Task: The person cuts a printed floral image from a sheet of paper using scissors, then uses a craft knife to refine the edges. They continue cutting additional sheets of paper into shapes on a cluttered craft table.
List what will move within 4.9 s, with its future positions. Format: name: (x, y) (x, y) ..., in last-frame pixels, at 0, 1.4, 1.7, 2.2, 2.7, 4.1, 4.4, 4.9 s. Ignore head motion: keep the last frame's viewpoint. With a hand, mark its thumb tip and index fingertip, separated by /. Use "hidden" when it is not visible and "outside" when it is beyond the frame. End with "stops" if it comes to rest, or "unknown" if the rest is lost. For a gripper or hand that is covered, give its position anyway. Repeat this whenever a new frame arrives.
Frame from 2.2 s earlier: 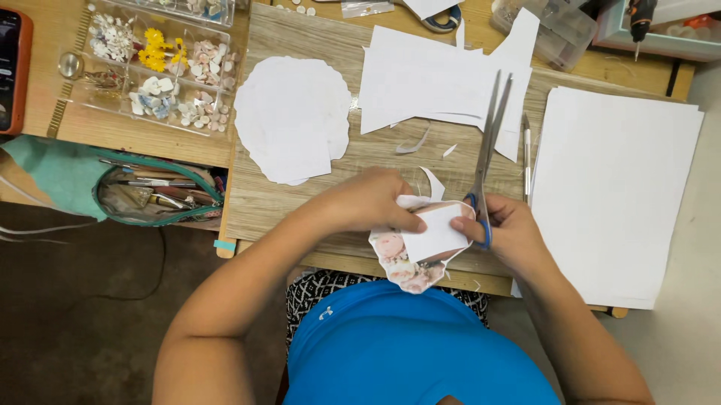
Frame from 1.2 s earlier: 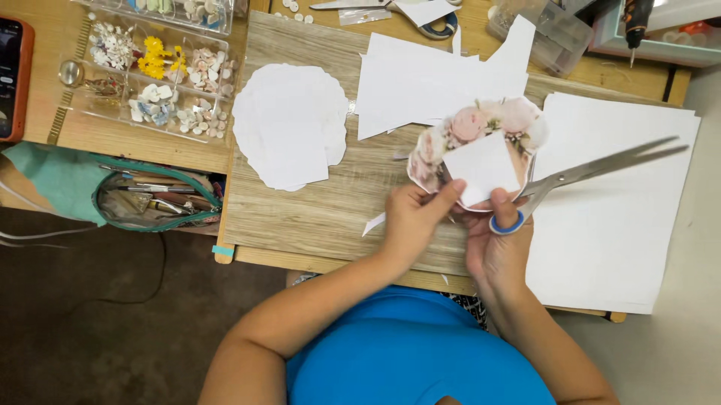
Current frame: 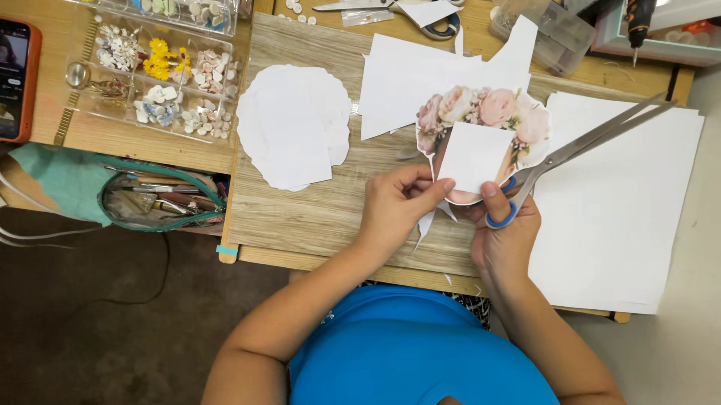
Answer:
blue-handled scissors: (550, 163) (555, 172) (547, 172) (501, 216) (496, 214) (450, 184) stops
floral paper cutout: (482, 137) (486, 149) (479, 150) (360, 116) (361, 126) (341, 151) (306, 142) (275, 117)
small white square card: (474, 158) (479, 167) (473, 168) (364, 139) (363, 150) (329, 173) (336, 151) (346, 121)
left hand: (450, 183)/(445, 176) (385, 156)/(415, 171) (462, 197)/(443, 179) (352, 162)/(347, 163) (349, 171)/(344, 172) (320, 187)/(305, 195) (260, 170)/(257, 156) (221, 130)/(210, 107)
right hand: (485, 175)/(493, 179) (488, 179)/(499, 182) (483, 181)/(494, 179) (511, 256)/(514, 252) (510, 256)/(525, 259) (345, 187)/(346, 148) (305, 160)/(314, 146) (366, 141)/(359, 135)

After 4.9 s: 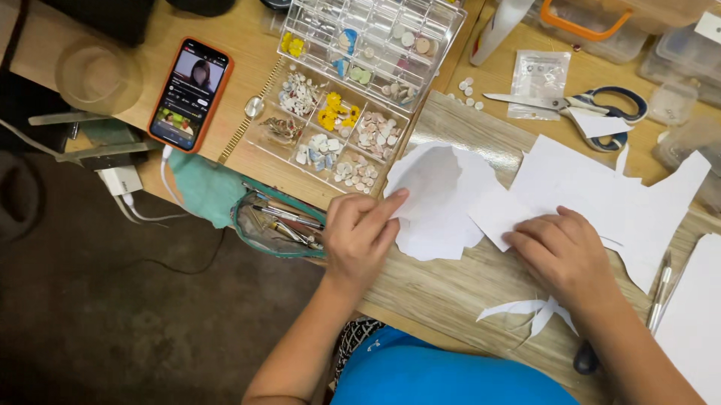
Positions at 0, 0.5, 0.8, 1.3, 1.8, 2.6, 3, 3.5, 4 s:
floral paper cutout: (434, 197) (445, 191) (448, 190) (439, 204) stops
small white square card: (499, 216) (494, 200) (467, 236) (512, 199) (518, 234) (533, 260) (654, 306) (669, 316) (671, 302)
white paper trimmings: (539, 311) (539, 311) (539, 311) (539, 311) (539, 311) (524, 312) (533, 298) (566, 281) (614, 232)
left hand: (389, 204)/(400, 193) (411, 204)/(419, 184) (422, 206)/(431, 184) (451, 249)/(433, 208) (441, 242)/(445, 229) (532, 346)/(510, 305) (542, 321)/(534, 280) (543, 284)/(537, 292) (603, 222)/(599, 226)
right hand: (516, 241)/(510, 234) (434, 263)/(434, 219) (459, 270)/(455, 245) (499, 242)/(512, 201) (497, 271)/(498, 247) (515, 267)/(521, 246) (610, 277)/(609, 268) (673, 322)/(675, 323) (617, 324)/(618, 312)

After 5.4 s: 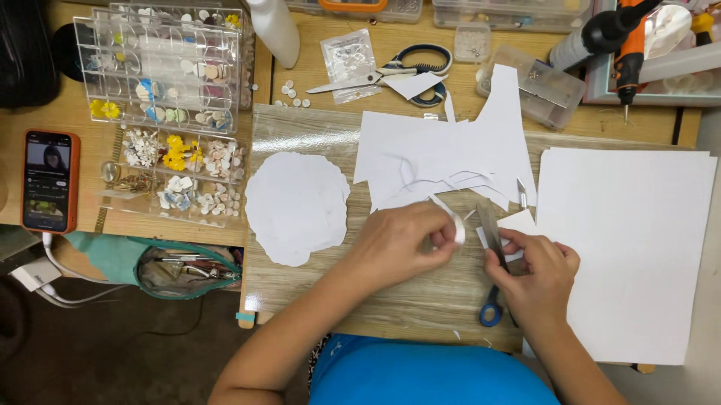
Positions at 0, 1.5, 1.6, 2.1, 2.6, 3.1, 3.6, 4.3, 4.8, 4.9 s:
blue-handled scissors: (496, 256) (457, 282) (457, 282) (457, 282) (457, 282) (449, 293) (493, 298) (561, 264) (553, 269) (563, 267)
small white square card: (509, 234) (480, 241) (478, 240) (474, 224) stops
white paper trimmings: (445, 208) (461, 174) (465, 172) (443, 170) stops
left hand: (451, 250)/(445, 246) (445, 195)/(450, 184) (449, 196)/(454, 186) (441, 211)/(441, 206) (455, 276)/(450, 268) (431, 295)/(432, 282) (481, 327)/(491, 304) (506, 294)/(508, 277) (532, 315)/(536, 289) (527, 309)/(523, 285)
right hand: (487, 248)/(500, 233) (474, 217)/(475, 210) (475, 213)/(477, 209) (481, 167)/(479, 163) (485, 249)/(489, 229) (466, 293)/(465, 275) (493, 319)/(505, 306) (545, 290)/(578, 288) (570, 297)/(568, 284) (577, 297)/(578, 284)

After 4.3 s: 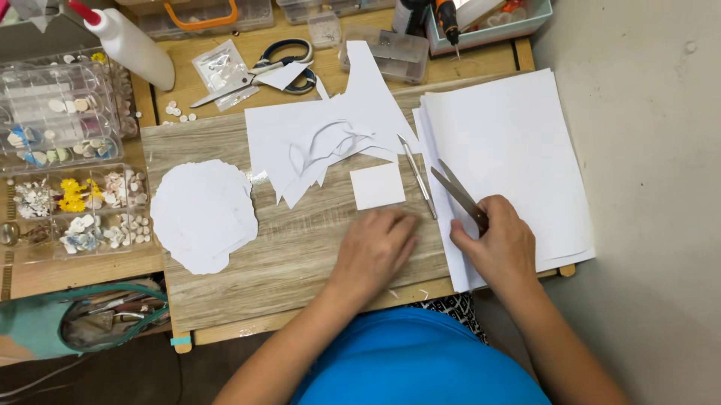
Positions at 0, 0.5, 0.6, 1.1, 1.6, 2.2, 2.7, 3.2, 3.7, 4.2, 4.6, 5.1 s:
blue-handled scissors: (467, 204) (462, 209) (468, 204) (464, 205) (462, 217) (506, 202) (501, 204) (532, 197) (524, 197) (492, 203) (470, 209) (457, 201)
sheet with floral print: hidden hidden hidden hidden hidden hidden hidden (462, 195) (462, 196) (463, 197) (454, 199) (366, 222)
stack of white sheets: (505, 178) (512, 176) (512, 175) (511, 175) (512, 175) (515, 175) (515, 175) (524, 174) (521, 172) (519, 172) (514, 173) (500, 179)
left hand: (417, 238)/(416, 224) (438, 247)/(437, 224) (433, 243)/(426, 225) (450, 252)/(442, 218) (450, 243)/(451, 221) (443, 239)/(439, 212) (462, 232)/(452, 194) (453, 220)/(448, 176) (458, 225)/(456, 188) (462, 230)/(457, 207) (448, 238)/(447, 210) (315, 265)/(319, 236)
right hand: (453, 226)/(479, 216) (473, 225)/(468, 214) (478, 223)/(474, 210) (475, 220)/(470, 206) (466, 229)/(474, 214) (503, 219)/(515, 188) (496, 215)/(507, 186) (521, 211)/(530, 186) (515, 210)/(522, 184) (492, 219)/(491, 192) (473, 216)/(471, 193) (451, 214)/(457, 197)

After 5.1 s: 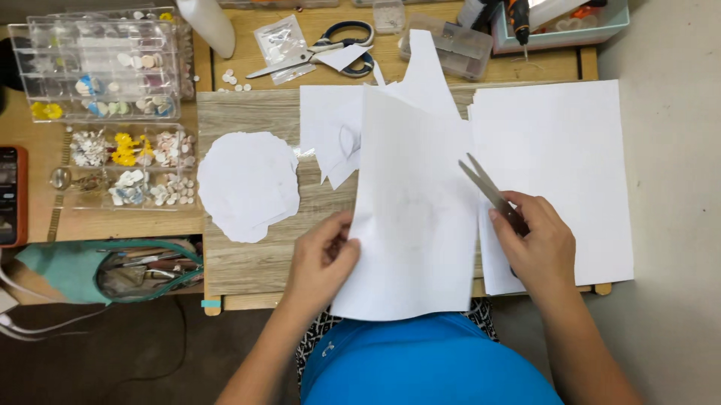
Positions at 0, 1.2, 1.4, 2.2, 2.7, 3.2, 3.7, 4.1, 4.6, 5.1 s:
blue-handled scissors: (499, 201) (542, 258) (551, 245) (395, 295) (396, 293) (399, 297) (394, 297) (525, 206) (536, 181) (539, 200)
small white square card: hidden hidden hidden (381, 255) (381, 254) (379, 261) (376, 260) (382, 263) (403, 250) (397, 250)
sheet with floral print: (411, 208) (314, 220) (375, 246) (378, 243) (380, 247) (378, 248) (379, 243) (378, 244) (397, 232) (394, 233)
left hand: (355, 244)/(361, 216) (354, 272)/(366, 234) (456, 272)/(439, 224) (304, 296)/(301, 311) (339, 261)/(328, 249) (332, 261)/(308, 230) (369, 307)/(372, 281) (373, 292)/(375, 277) (402, 279)/(397, 263) (385, 274)/(380, 239)
right hand: (496, 212)/(503, 196) (545, 248)/(546, 256) (534, 217)/(533, 221) (390, 290)/(381, 279) (388, 290)/(378, 276) (390, 297)/(380, 284) (390, 301)/(379, 285) (510, 205)/(522, 179) (527, 187)/(540, 176) (456, 164)/(473, 158)

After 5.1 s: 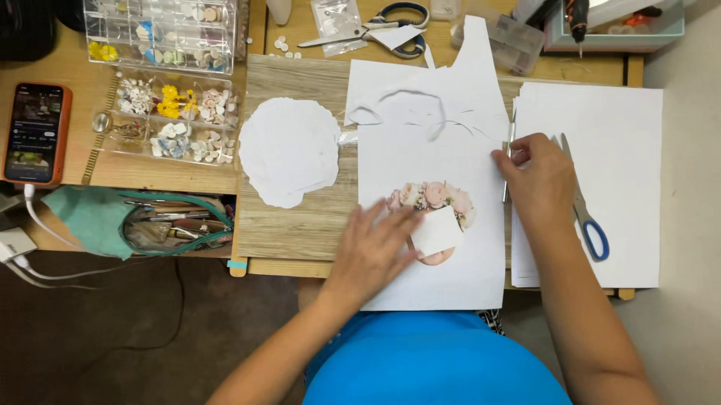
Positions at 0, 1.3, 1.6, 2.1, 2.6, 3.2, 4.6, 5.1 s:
silver craft knife: (509, 155) (496, 151) (441, 167) (397, 174) (394, 180) (400, 172) (402, 181) (405, 171)
left hand: (422, 252)/(422, 216) (371, 196)/(375, 174) (371, 198)/(373, 168) (373, 209)/(371, 171) (372, 212)/(370, 171) (366, 200)/(370, 170) (355, 202)/(372, 171) (355, 202)/(371, 172)
right hand: (499, 155)/(516, 151) (461, 164)/(454, 153) (415, 185)/(406, 168) (375, 190)/(372, 186) (374, 194)/(369, 191) (379, 192)/(378, 188) stops

